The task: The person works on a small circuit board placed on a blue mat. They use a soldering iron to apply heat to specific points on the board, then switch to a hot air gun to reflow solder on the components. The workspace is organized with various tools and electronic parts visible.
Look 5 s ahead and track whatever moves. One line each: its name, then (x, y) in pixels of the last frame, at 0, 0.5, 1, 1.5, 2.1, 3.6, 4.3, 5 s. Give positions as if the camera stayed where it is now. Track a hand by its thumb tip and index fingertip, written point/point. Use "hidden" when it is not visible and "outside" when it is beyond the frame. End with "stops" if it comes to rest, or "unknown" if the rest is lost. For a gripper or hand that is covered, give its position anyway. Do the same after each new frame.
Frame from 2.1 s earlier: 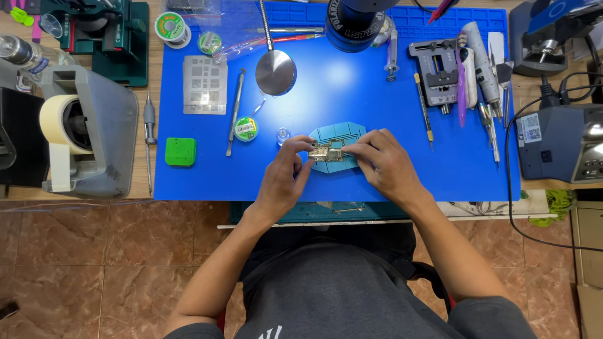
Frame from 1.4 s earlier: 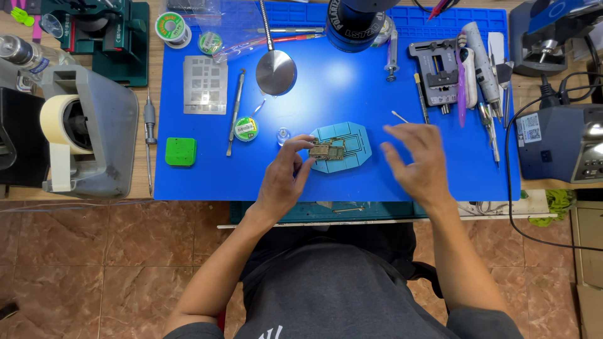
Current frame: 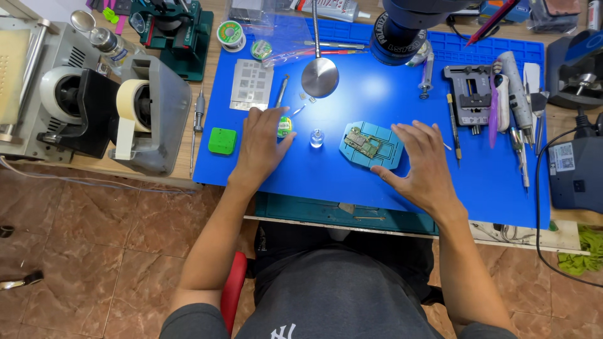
green desoldering wick spool: (284, 126) (270, 142) (312, 160) (297, 167) (279, 170) (356, 153) (360, 164) hidden
small clear bottle: (317, 138) (317, 138) (317, 138) (317, 138) (408, 98) stops
black and gold precision knife: (454, 128) (454, 128) (454, 128) (454, 128) hidden (466, 130) (445, 165) (491, 137)
left hand: (293, 135)/(288, 108) (289, 147)/(276, 122) (322, 159)/(324, 156) (309, 161)/(314, 158) (294, 160)/(298, 161) (373, 145)/(376, 147) (382, 159)/(381, 158) (463, 122)/(459, 124)
right hand: (373, 167)/(392, 126) (431, 156)/(431, 155) (530, 137)/(539, 129) (345, 159)/(348, 134) (398, 106)/(412, 94) (468, 145)/(471, 139) (445, 164)/(433, 157) (492, 145)/(497, 131)

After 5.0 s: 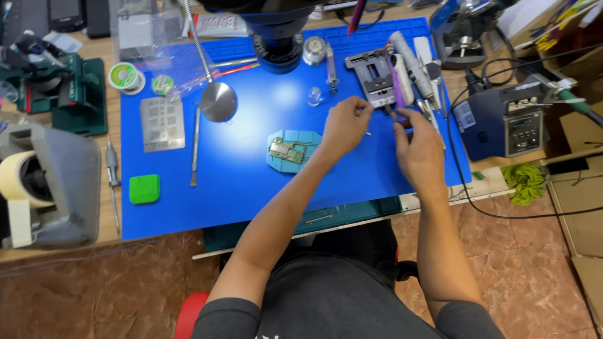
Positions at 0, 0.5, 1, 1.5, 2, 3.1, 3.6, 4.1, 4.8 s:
black and gold precision knife: (394, 117) (391, 116) (389, 116) (388, 114) (388, 116) (394, 114) (388, 145) (386, 152) (383, 146)
left hand: (371, 108)/(369, 110) (367, 105)/(367, 109) (366, 104)/(367, 109) (367, 104)/(366, 110) (368, 104)/(366, 113) (370, 103)/(369, 111) (349, 125)/(357, 125) (351, 131)/(353, 131) (352, 133)/(354, 131)
right hand: (397, 124)/(397, 110) (391, 120)/(388, 110) (390, 119)/(386, 109) (390, 118)/(385, 109) (390, 120)/(384, 114) (395, 118)/(390, 111) (378, 138)/(377, 132) (370, 142)/(366, 134) (371, 139)/(363, 126)

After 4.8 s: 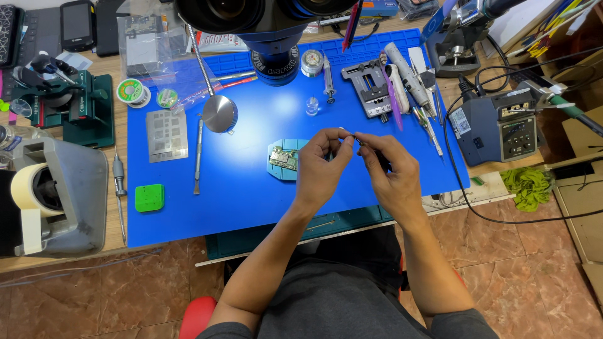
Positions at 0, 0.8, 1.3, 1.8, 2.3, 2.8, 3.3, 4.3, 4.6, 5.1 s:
green desoldering wick spool: hidden hidden (268, 183) (255, 189) (254, 188) (245, 184) (238, 187) (242, 183) (246, 182) (247, 185)
black and gold precision knife: (375, 151) (381, 143) (391, 153) (368, 149) (366, 145) (383, 140) (377, 149) stops
flux syringe: (328, 78) (328, 78) (328, 78) (328, 78) (328, 78) (328, 78) (328, 78) (329, 73) (369, 98) (361, 143)
left hand: (347, 139)/(349, 137) (340, 142)/(344, 142) (283, 168)/(285, 166) (263, 176)/(266, 173) (262, 180)/(261, 168) (259, 176)/(245, 160) (249, 179)/(237, 166) (249, 176)/(243, 162) (257, 174)/(249, 161) (256, 176)/(247, 163)
right hand: (364, 144)/(355, 133) (373, 131)/(365, 120) (361, 149)/(361, 137) (364, 134)/(368, 138) (358, 136)/(370, 144) (370, 131)/(384, 144) (370, 136)/(388, 160) (327, 89)/(326, 82) (383, 104)/(375, 102) (368, 153)/(374, 148)

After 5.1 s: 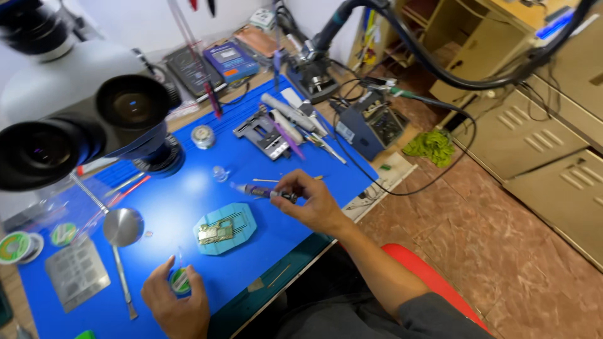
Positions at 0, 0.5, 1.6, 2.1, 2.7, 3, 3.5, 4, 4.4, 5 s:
small circuit board: (216, 232) (216, 232) (216, 238) (213, 240) (209, 246) stops
light blue octagonal board holder: (225, 229) (225, 229) (222, 233) (219, 234) (212, 239) (211, 240) stops
flux syringe: (267, 192) (267, 204) (227, 187) (233, 192) (222, 196) (220, 199) (223, 199) stops
left hand: (188, 267)/(174, 259) (190, 270)/(175, 261) (209, 250)/(197, 227) (222, 260)/(191, 222) (208, 258)/(189, 250) stops
right hand: (274, 199)/(278, 192) (263, 217)/(260, 200) (228, 166)/(225, 199) (224, 172)/(233, 200) (210, 177)/(222, 208) (209, 180)/(220, 210) (211, 183)/(223, 210) stops

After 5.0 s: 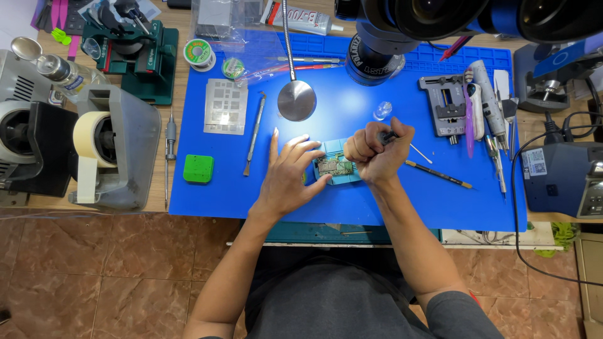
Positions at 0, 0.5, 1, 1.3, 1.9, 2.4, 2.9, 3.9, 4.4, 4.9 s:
flux syringe: (385, 137) (387, 139) (390, 139) (390, 139) (389, 141) (385, 142) (385, 142) (411, 144) stops
left hand: (330, 176)/(325, 155) (330, 175)/(325, 156) (329, 175)/(325, 156) (328, 175)/(325, 156) (329, 174)/(325, 155) (329, 175)/(326, 155) (330, 175)/(325, 155) (306, 180)/(294, 163) (321, 170)/(323, 170) (330, 172)/(327, 176)
right hand: (396, 118)/(381, 148) (399, 118)/(385, 149) (401, 117)/(385, 149) (402, 118)/(386, 150) (401, 120)/(387, 152) (396, 121)/(382, 153) (396, 122)/(382, 153) (444, 123)/(419, 151) (447, 122)/(420, 151) (433, 120)/(411, 153)

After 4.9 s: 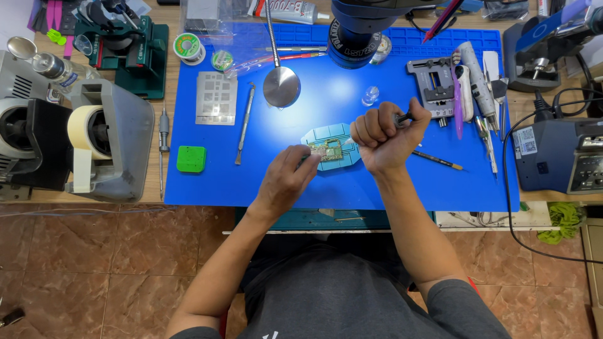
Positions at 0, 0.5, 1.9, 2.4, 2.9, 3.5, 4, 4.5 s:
flux syringe: (391, 126) (377, 119) (366, 119) (368, 118) (368, 120) (332, 241) (321, 227) (323, 229)
left hand: (319, 158)/(315, 161) (320, 161)/(323, 159) (318, 161)/(323, 160) (317, 162)/(323, 161) (318, 162)/(322, 160) (313, 155)/(313, 147) (312, 159)/(303, 139) (306, 154)/(307, 154)
right hand: (414, 99)/(395, 134) (388, 94)/(375, 130) (375, 97)/(364, 130) (375, 97)/(365, 130) (376, 99)/(366, 131) (326, 247)/(326, 241) (318, 233)/(316, 214) (321, 233)/(325, 220)

